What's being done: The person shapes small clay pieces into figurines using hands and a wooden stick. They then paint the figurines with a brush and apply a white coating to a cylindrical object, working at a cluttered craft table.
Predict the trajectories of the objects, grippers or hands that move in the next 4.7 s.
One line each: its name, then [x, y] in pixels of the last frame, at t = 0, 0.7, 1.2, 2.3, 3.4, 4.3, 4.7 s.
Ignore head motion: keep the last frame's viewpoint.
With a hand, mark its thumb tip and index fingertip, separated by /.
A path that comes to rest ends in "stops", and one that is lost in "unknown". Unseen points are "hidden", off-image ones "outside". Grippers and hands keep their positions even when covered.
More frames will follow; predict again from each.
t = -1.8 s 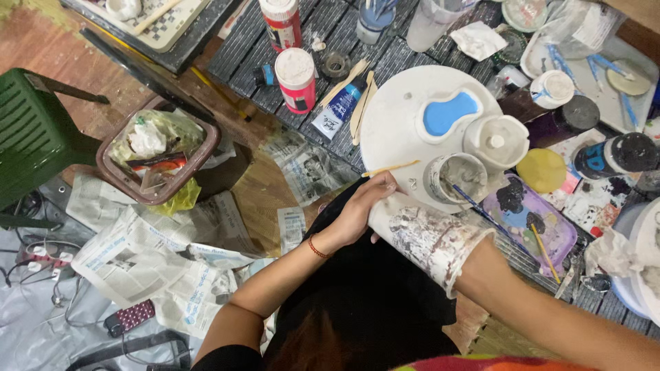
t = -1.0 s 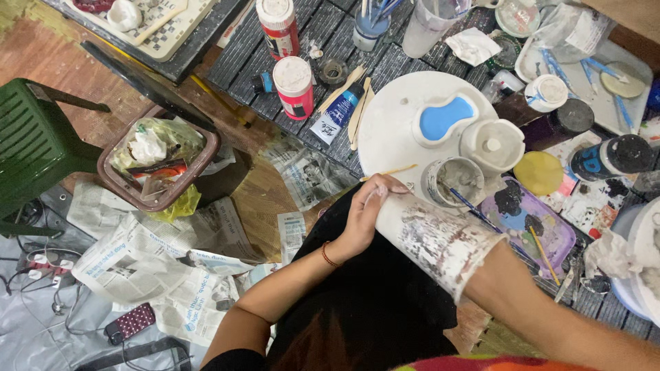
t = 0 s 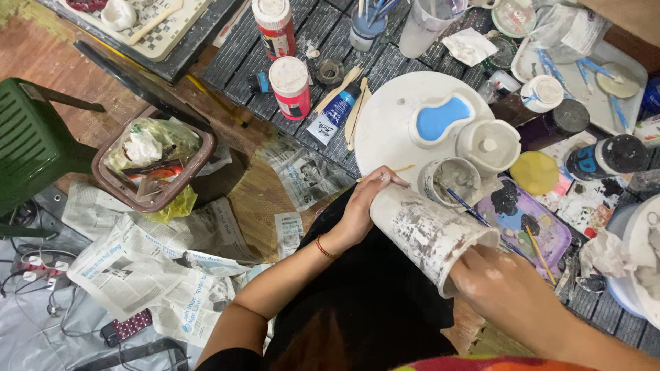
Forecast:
paint-stained cylindrical plastic container: [431, 235] [427, 239] [441, 253] [431, 246] [414, 213] [432, 238] [426, 229]
left hand: [384, 175]/[399, 186] [383, 174]/[397, 185] [396, 180]/[411, 193] [390, 183]/[405, 198] [368, 168]/[374, 172] [381, 189]/[391, 189] [374, 182]/[384, 180]
right hand: [471, 282]/[450, 257] [464, 292]/[452, 274] [451, 296]/[446, 280] [478, 294]/[476, 287] [464, 265]/[463, 251] [445, 269]/[431, 246] [464, 284]/[452, 272]

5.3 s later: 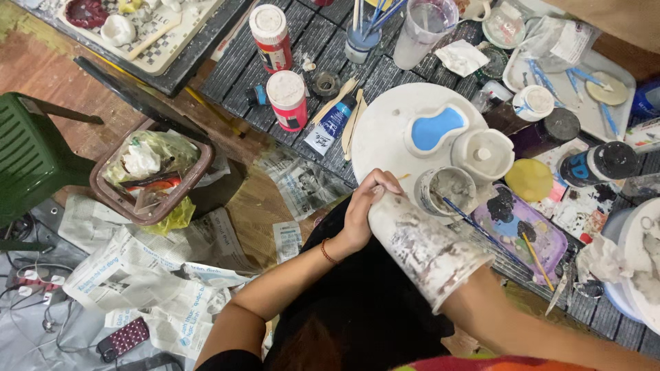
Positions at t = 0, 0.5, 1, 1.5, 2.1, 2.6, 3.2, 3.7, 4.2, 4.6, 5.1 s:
paint-stained cylindrical plastic container: [427, 249] [427, 242] [421, 238] [440, 253] [440, 253] [432, 248] [439, 254] [427, 240] [439, 254] [447, 269] [444, 249]
left hand: [377, 192]/[392, 193] [387, 187]/[401, 194] [371, 186]/[390, 188] [393, 214]/[395, 207] [402, 194]/[407, 203] [397, 194]/[404, 203] [400, 192]/[403, 200] [371, 193]/[386, 190] [392, 213]/[395, 212] [399, 217]/[406, 220] [391, 196]/[405, 200]
right hand: [427, 275]/[412, 247] [459, 286]/[457, 284] [465, 294]/[451, 275] [445, 274]/[427, 254] [476, 297]/[466, 282] [459, 291]/[456, 284] [444, 272]/[429, 250] [459, 271]/[461, 261] [444, 271]/[426, 238] [441, 276]/[428, 249] [466, 292]/[452, 267]

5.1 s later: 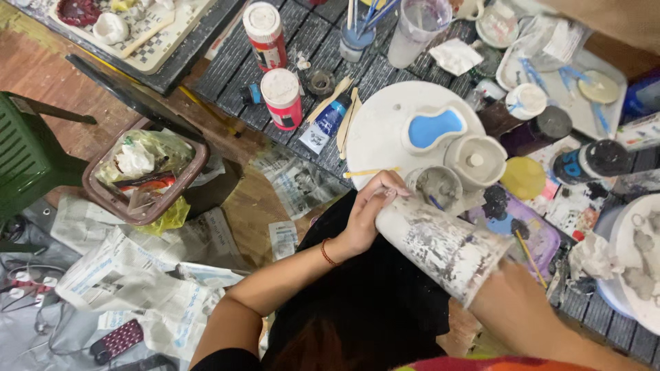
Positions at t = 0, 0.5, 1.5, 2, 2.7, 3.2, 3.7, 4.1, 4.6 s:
paint-stained cylindrical plastic container: [442, 246] [432, 241] [430, 240] [426, 239] [434, 238] [440, 242] [442, 248] [403, 206] [392, 218]
left hand: [389, 195]/[403, 198] [387, 197]/[395, 199] [386, 187]/[394, 194] [385, 192]/[391, 198] [375, 190]/[384, 190] [379, 196]/[386, 195] [385, 204]/[392, 206] [343, 176]/[355, 176] [345, 190]/[358, 191]
right hand: [465, 289]/[451, 265] [442, 262]/[429, 241] [465, 282]/[450, 265] [441, 265]/[423, 249] [438, 256]/[414, 228] [469, 276]/[436, 248] [448, 261]/[436, 241] [466, 245]/[459, 226] [441, 232]/[425, 207]

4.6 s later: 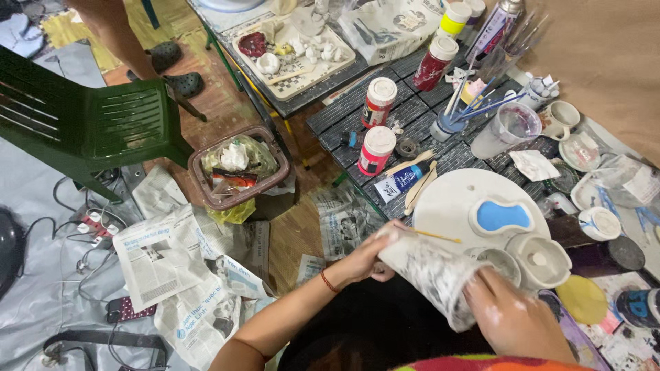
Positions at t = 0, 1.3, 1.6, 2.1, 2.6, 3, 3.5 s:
paint-stained cylindrical plastic container: [433, 273] [390, 258] [385, 251] [381, 253] [377, 252] [385, 263] [395, 278]
left hand: [397, 233]/[406, 240] [365, 209]/[379, 221] [362, 206]/[378, 218] [348, 211]/[362, 220] [349, 209]/[364, 219] [357, 218]/[374, 226] [372, 225]/[384, 237]
right hand: [478, 302]/[468, 273] [420, 276]/[412, 264] [400, 260]/[393, 249] [405, 268]/[398, 258] [406, 287]/[396, 261] [417, 294]/[413, 286] [397, 292]/[384, 269]

